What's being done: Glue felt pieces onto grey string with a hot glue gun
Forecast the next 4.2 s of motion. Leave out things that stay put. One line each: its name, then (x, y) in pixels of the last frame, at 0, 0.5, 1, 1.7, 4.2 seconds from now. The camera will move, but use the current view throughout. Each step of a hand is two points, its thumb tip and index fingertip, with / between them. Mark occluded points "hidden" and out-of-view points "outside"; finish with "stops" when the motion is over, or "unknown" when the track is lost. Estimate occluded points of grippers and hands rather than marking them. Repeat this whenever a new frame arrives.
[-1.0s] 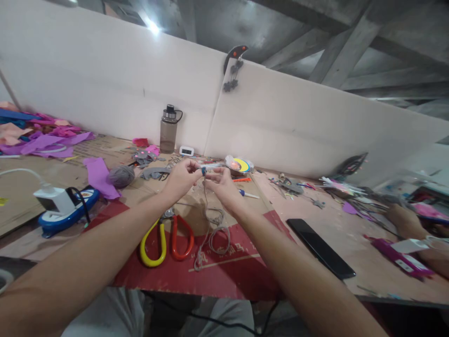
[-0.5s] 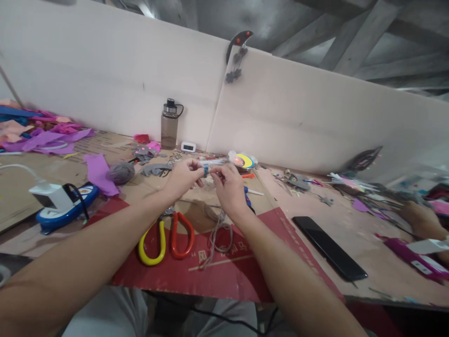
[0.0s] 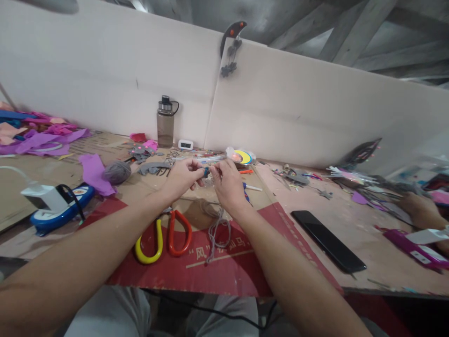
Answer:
small blue and grey felt piece: (206, 172) (209, 174) (210, 175) (209, 177) (188, 159)
left hand: (208, 171)/(203, 171) (210, 174)/(211, 171) (212, 175)/(210, 173) (211, 176)/(212, 176) (190, 159)/(186, 159)

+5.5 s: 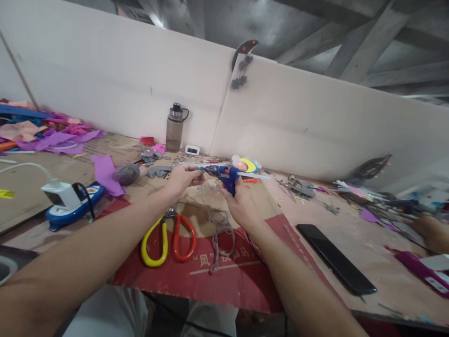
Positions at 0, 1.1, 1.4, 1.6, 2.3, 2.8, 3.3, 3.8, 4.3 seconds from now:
blue hot glue gun: (229, 175) (226, 176) (222, 178) (228, 176) (237, 186) (244, 193) hidden hidden hidden
small blue and grey felt piece: (202, 170) (202, 171) (200, 171) (198, 168) (208, 169) (205, 170) (211, 174) (214, 176) (216, 177)
left hand: (204, 172)/(200, 172) (204, 172)/(201, 171) (204, 174)/(200, 172) (201, 171)/(198, 169) (207, 170)/(206, 169) (207, 170)/(204, 170) (214, 177)/(214, 175) (216, 178)/(216, 176) (217, 179)/(217, 178)
right hand: (224, 188)/(224, 175) (223, 189)/(224, 176) (223, 189)/(222, 180) (227, 187)/(226, 176) (216, 181)/(224, 173) (217, 176)/(214, 175) (221, 172)/(219, 178) (221, 173)/(219, 182) (220, 173)/(220, 184)

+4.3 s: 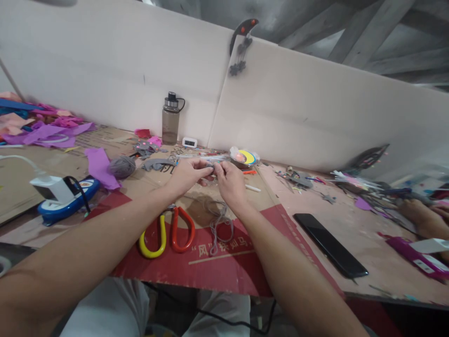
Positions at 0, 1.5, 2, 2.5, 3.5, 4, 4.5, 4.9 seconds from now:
small blue and grey felt piece: (213, 168) (209, 173) (210, 173) (208, 173) (209, 171) (211, 171) (208, 167) (186, 146)
grey string: (222, 227) (222, 226) (223, 226) (222, 227) (223, 228) (222, 227) (222, 224) (221, 210)
left hand: (215, 170)/(214, 169) (211, 168)/(207, 170) (212, 167)/(211, 173) (209, 169)/(207, 171) (211, 168)/(208, 169) (212, 168)/(212, 169) (206, 163)/(205, 164) (182, 145)/(180, 145)
right hand: (217, 164)/(218, 175) (214, 167)/(212, 171) (216, 169)/(216, 171) (215, 169)/(214, 166) (214, 168)/(217, 170) (214, 168)/(215, 171) (214, 168)/(212, 170) (211, 168)/(208, 173)

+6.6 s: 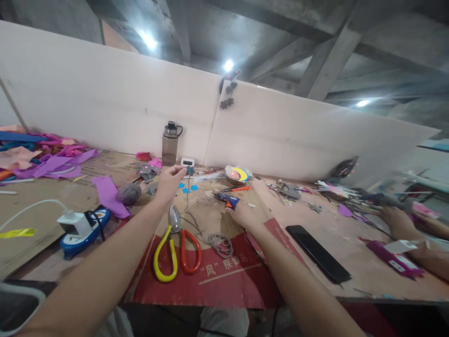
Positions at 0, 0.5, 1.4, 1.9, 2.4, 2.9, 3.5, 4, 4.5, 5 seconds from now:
blue hot glue gun: hidden (238, 172) (228, 186) (226, 188) (226, 188) (227, 187) (227, 187) (228, 188) (227, 188) (232, 184)
small blue and grey felt piece: (190, 170) (195, 172) (200, 178) (201, 179) (201, 179) (203, 179) (203, 179) (203, 179) (203, 179) (198, 177)
left hand: (188, 169)/(188, 168) (193, 172)/(192, 174) (198, 175)/(197, 178) (200, 177)/(200, 177) (201, 178)/(201, 178) (201, 178)/(201, 178) (201, 178)/(201, 178) (201, 178)/(201, 178) (201, 179)/(201, 178) (196, 175)/(194, 177)

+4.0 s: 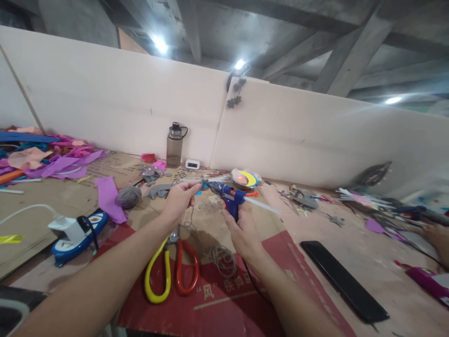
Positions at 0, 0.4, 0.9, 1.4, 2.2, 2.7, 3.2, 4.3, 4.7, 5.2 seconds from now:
blue hot glue gun: (232, 197) (230, 197) (236, 193) (231, 211) (232, 217) stops
left hand: (202, 184)/(202, 183) (201, 185)/(202, 184) (196, 181)/(196, 182) (196, 182)/(197, 181) (202, 184)/(203, 181) (205, 186)/(204, 187) (205, 189)/(204, 190) (202, 191)/(202, 192) (205, 191)/(203, 192) (208, 195)/(211, 193)
right hand: (225, 208)/(224, 202) (225, 208)/(224, 202) (231, 206)/(227, 203) (236, 207)/(241, 214) (208, 188)/(207, 187) (210, 191)/(209, 193) (210, 189)/(212, 190) (210, 192)/(212, 187) (211, 192)/(212, 186) (214, 191)/(212, 192)

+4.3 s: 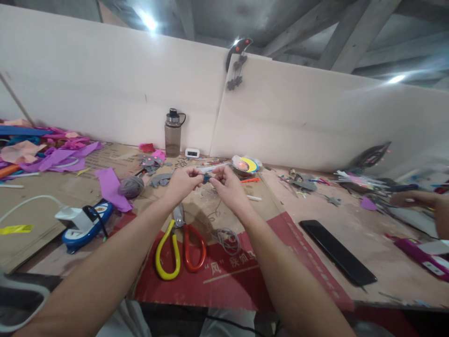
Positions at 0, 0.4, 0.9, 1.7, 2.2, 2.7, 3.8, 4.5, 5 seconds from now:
blue hot glue gun: (238, 197) (238, 197) (238, 197) (238, 197) (238, 197) (232, 196) (227, 173) (225, 175) (224, 176)
small blue and grey felt piece: (206, 178) (207, 177) (210, 179) (181, 159) (155, 152) (189, 160) (196, 165) stops
left hand: (204, 177)/(203, 179) (207, 177)/(205, 178) (210, 181)/(213, 179) (179, 159)/(178, 160) (156, 151)/(153, 152) (186, 159)/(186, 158) (194, 164)/(193, 169) (197, 166)/(196, 169) (197, 167)/(197, 170)
right hand: (212, 178)/(213, 173) (213, 177)/(214, 172) (216, 177)/(214, 178) (206, 180)/(203, 184) (211, 216)/(207, 225) (234, 202)/(240, 207) (221, 187)/(218, 182) stops

